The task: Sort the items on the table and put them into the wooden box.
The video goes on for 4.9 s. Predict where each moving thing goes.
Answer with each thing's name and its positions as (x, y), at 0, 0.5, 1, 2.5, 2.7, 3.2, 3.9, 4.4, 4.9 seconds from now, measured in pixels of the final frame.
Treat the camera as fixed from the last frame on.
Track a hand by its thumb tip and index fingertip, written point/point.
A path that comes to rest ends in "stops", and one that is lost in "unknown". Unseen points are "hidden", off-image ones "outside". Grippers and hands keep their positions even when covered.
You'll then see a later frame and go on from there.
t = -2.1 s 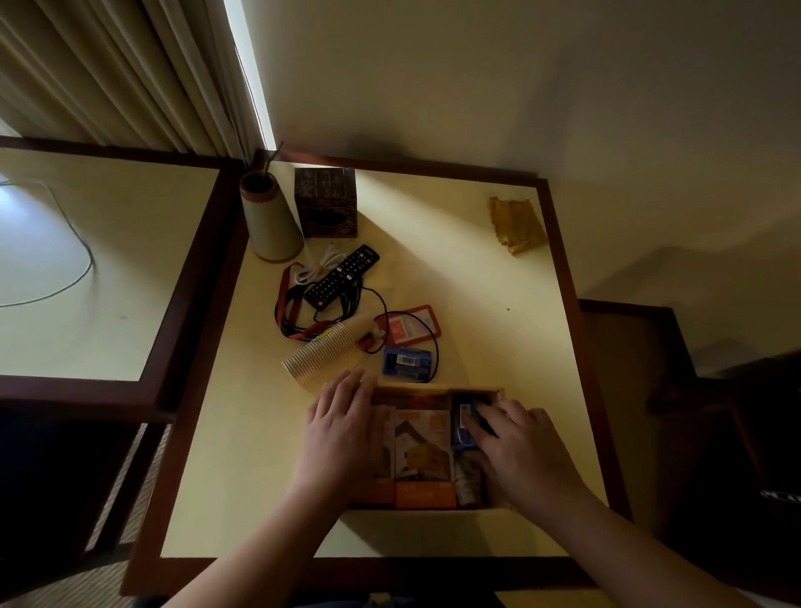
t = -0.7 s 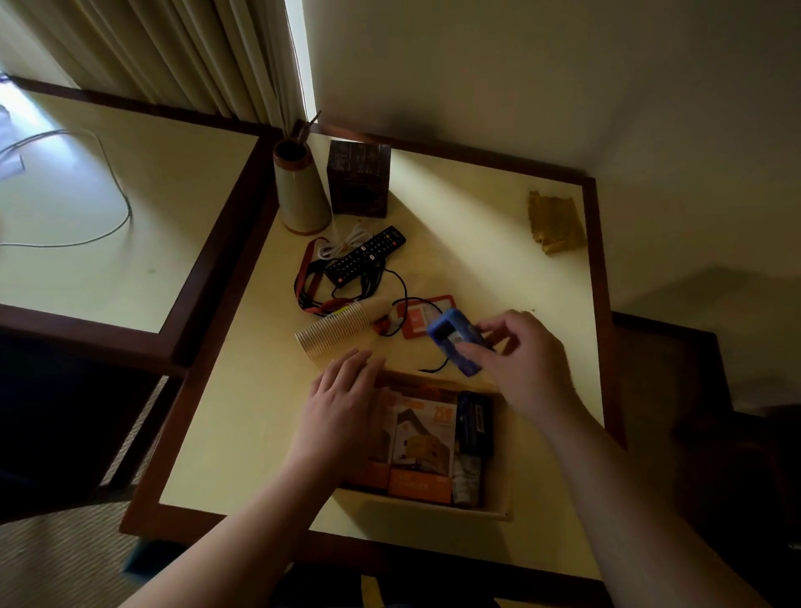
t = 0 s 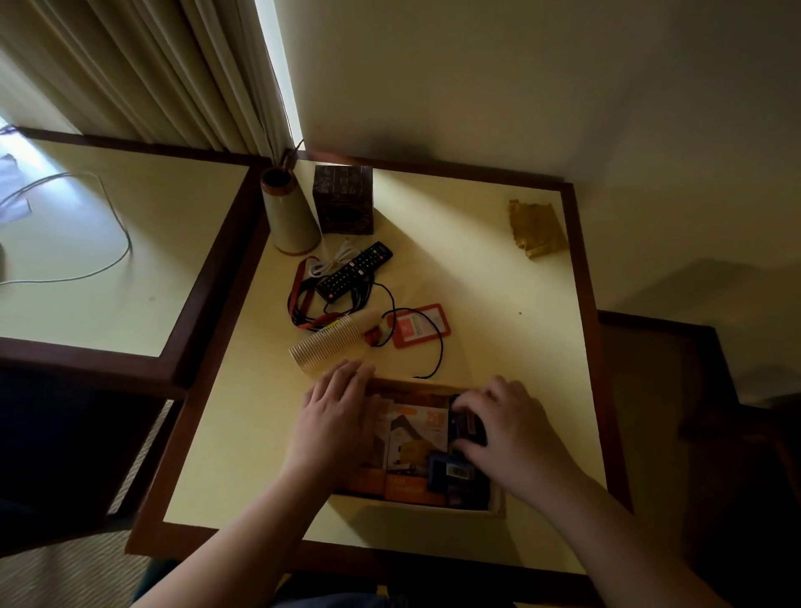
stack of paper cups: (335, 338) (336, 330) (322, 327) (396, 421) (397, 419) (390, 421) (384, 428) (394, 434) (396, 428)
black remote control: (354, 272) (354, 272) (354, 272) (340, 283) (345, 261) (398, 387) (384, 395) (400, 400) (398, 396)
left hand: (375, 396)/(367, 368) (332, 342)/(327, 334) (301, 345)/(293, 337) (361, 441)/(365, 404) (363, 440)/(366, 402) (367, 452)/(366, 413) (359, 454)/(366, 425) (369, 435)/(367, 422) (377, 438)/(369, 400)
right hand: (453, 437)/(455, 405) (445, 391)/(441, 376) (449, 388)/(443, 378) (362, 286)/(348, 268) (342, 284)/(345, 250) (400, 396)/(397, 376) (401, 406)/(398, 376) (441, 410)/(431, 390) (445, 418)/(444, 413)

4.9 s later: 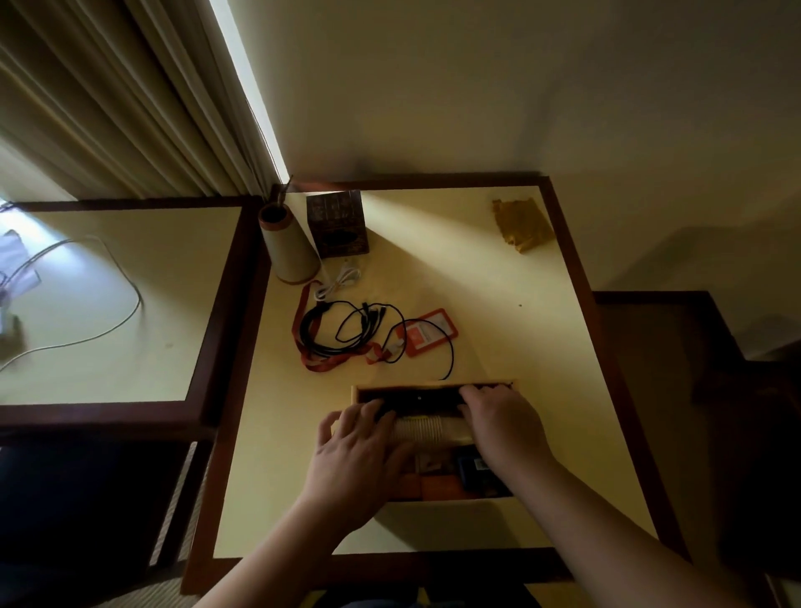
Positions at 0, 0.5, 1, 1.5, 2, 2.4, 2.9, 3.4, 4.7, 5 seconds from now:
stack of paper cups: (423, 431) (424, 428) (431, 428) (430, 416) (429, 412) (428, 419) (433, 422) hidden hidden hidden
red badge holder with lanyard: (428, 332) (428, 332) (428, 332) (428, 332) (432, 341) (447, 351) (501, 204) outside hidden outside
left hand: (407, 442)/(394, 408) (418, 447)/(397, 398) (420, 445)/(397, 407) (405, 423)/(387, 410) (413, 426)/(389, 410) (406, 445)/(383, 416) (410, 465)/(402, 421) (518, 98)/(426, 18) outside outside/(560, 13)
right hand: (467, 415)/(465, 410) (456, 404)/(465, 412) (464, 386)/(472, 404) (464, 325)/(452, 306) (460, 338)/(441, 317) (462, 354)/(467, 337) (508, 182)/(512, 175) outside unknown

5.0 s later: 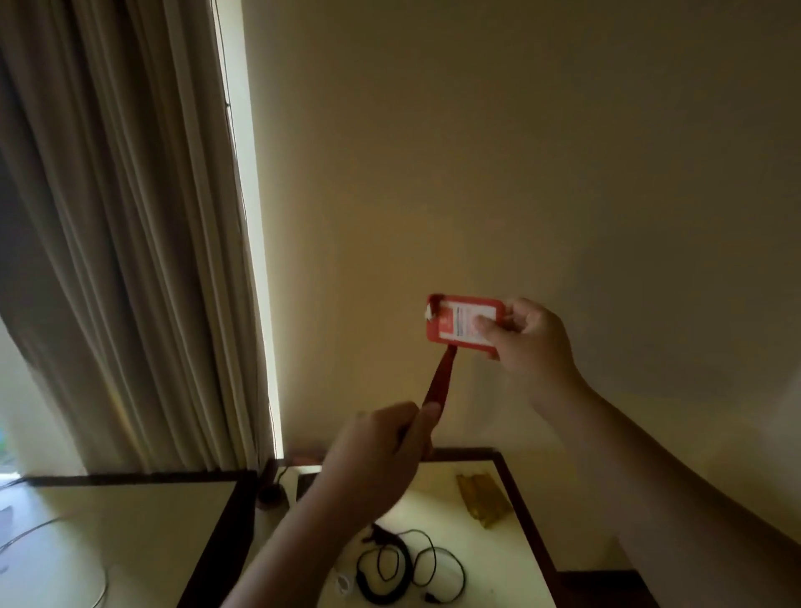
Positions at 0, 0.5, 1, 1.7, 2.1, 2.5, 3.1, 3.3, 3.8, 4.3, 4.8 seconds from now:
red badge holder with lanyard: (466, 322) (425, 427) outside outside outside outside stops
bundled white cable: (343, 583) (343, 583) (343, 583) (343, 583) (343, 583) (343, 583) (343, 583) (343, 583) (343, 583) (326, 565) (347, 591)
left hand: (436, 405)/(429, 446) (395, 455)/(399, 472) (397, 592)/(380, 605) outside outside outside outside outside outside outside outside
right hand: (478, 319)/(482, 320) (449, 436)/(453, 433) outside outside outside outside outside outside outside (337, 593)/(327, 558) outside

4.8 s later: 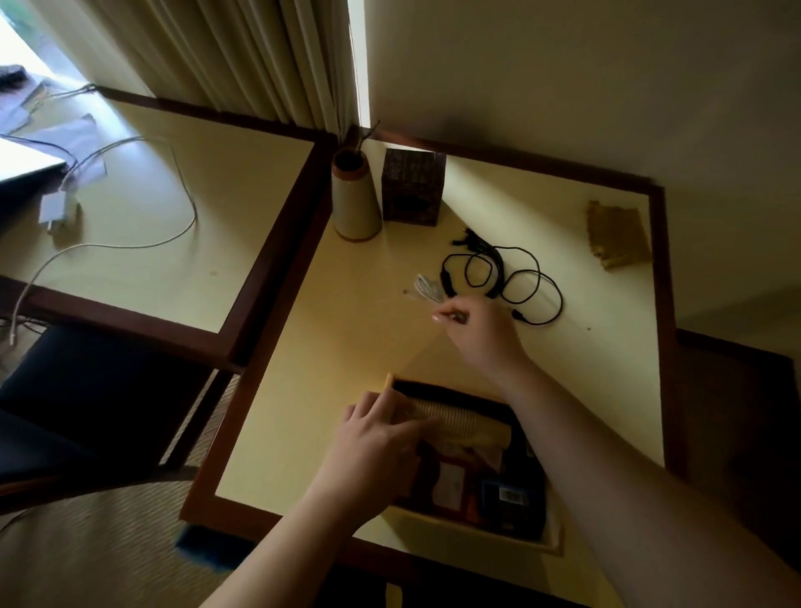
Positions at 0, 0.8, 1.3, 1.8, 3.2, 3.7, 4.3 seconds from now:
stack of paper cups: (457, 426) (464, 427) (466, 426) (465, 424) (471, 467) hidden hidden
bundled white cable: (437, 298) (528, 450) (538, 440) (538, 470) (538, 470) hidden hidden
black multi-head cable: (486, 272) (486, 272) (486, 272) (486, 272) (650, 218) hidden hidden
left hand: (414, 445)/(436, 419) (420, 451)/(438, 421) (420, 455)/(438, 419) (423, 447)/(437, 420) (728, 182)/(687, 118) unknown
right hand: (439, 317)/(436, 310) (520, 489)/(534, 479) (532, 446)/(546, 459) (512, 369)/(525, 377) (775, 68)/(738, 81) unknown

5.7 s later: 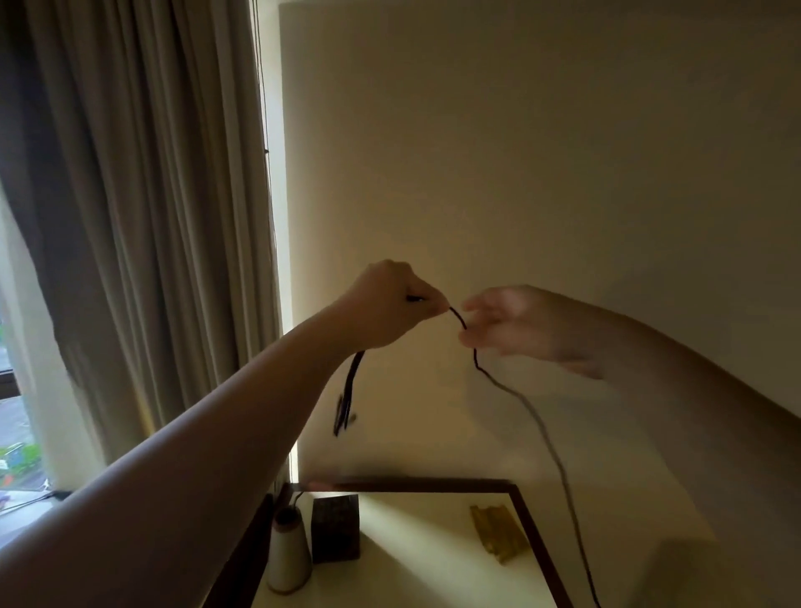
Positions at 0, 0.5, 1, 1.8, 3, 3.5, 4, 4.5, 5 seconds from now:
black multi-head cable: (459, 318) (402, 304) (423, 293) (429, 333) (391, 346) (444, 378) (436, 441) (471, 461) (467, 373)
left hand: (441, 302)/(445, 303) (336, 283)/(318, 320) (391, 230)/(402, 307) (444, 299)/(423, 347) (378, 313)/(347, 344) (427, 386)/(418, 430) (416, 376)/(396, 424) (462, 445)/(439, 504) (417, 429)/(419, 480)
right hand: (462, 342)/(460, 319) (533, 338)/(523, 357) (496, 304)/(517, 323) (454, 328)/(454, 346) (469, 382)/(479, 412) (475, 277)/(450, 280) (445, 414)/(437, 451) (485, 414)/(476, 441) (490, 349)/(485, 372)

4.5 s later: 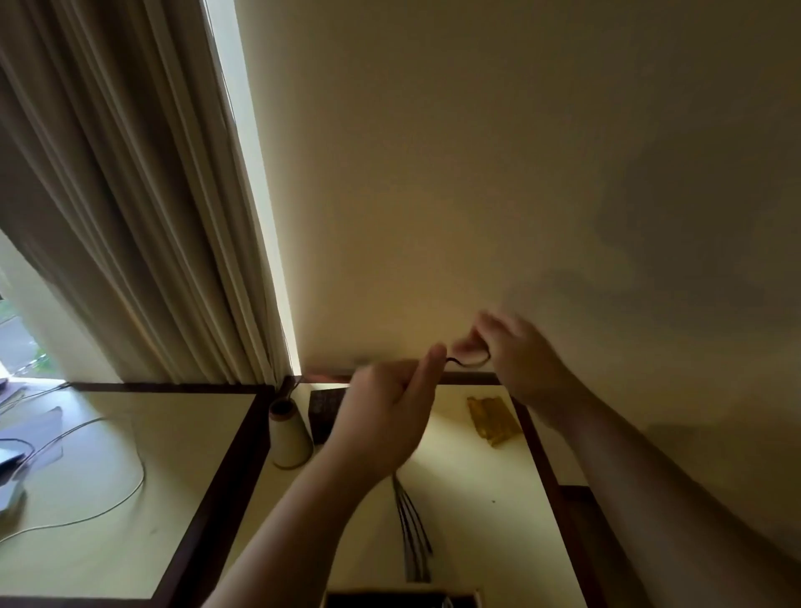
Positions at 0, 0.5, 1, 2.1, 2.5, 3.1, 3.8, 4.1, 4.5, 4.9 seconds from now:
black multi-head cable: (461, 362) (458, 258) (412, 393) (371, 432) (389, 432) (376, 580) outside outside outside outside
left hand: (444, 347)/(416, 411) (398, 328)/(398, 383) (376, 284)/(349, 349) (311, 408)/(334, 476) (370, 452)/(365, 506) (265, 412)/(330, 456) (375, 567)/(402, 550) (420, 606)/outside (412, 585)/(423, 584) (377, 607)/(384, 603)
right hand: (480, 311)/(467, 341) (488, 224)/(478, 255) (404, 358)/(397, 414) (382, 377)/(381, 428) (389, 374)/(385, 393) (371, 523)/(352, 555) (392, 557)/outside (443, 590)/outside (443, 569)/(415, 583) (399, 607)/(391, 603)

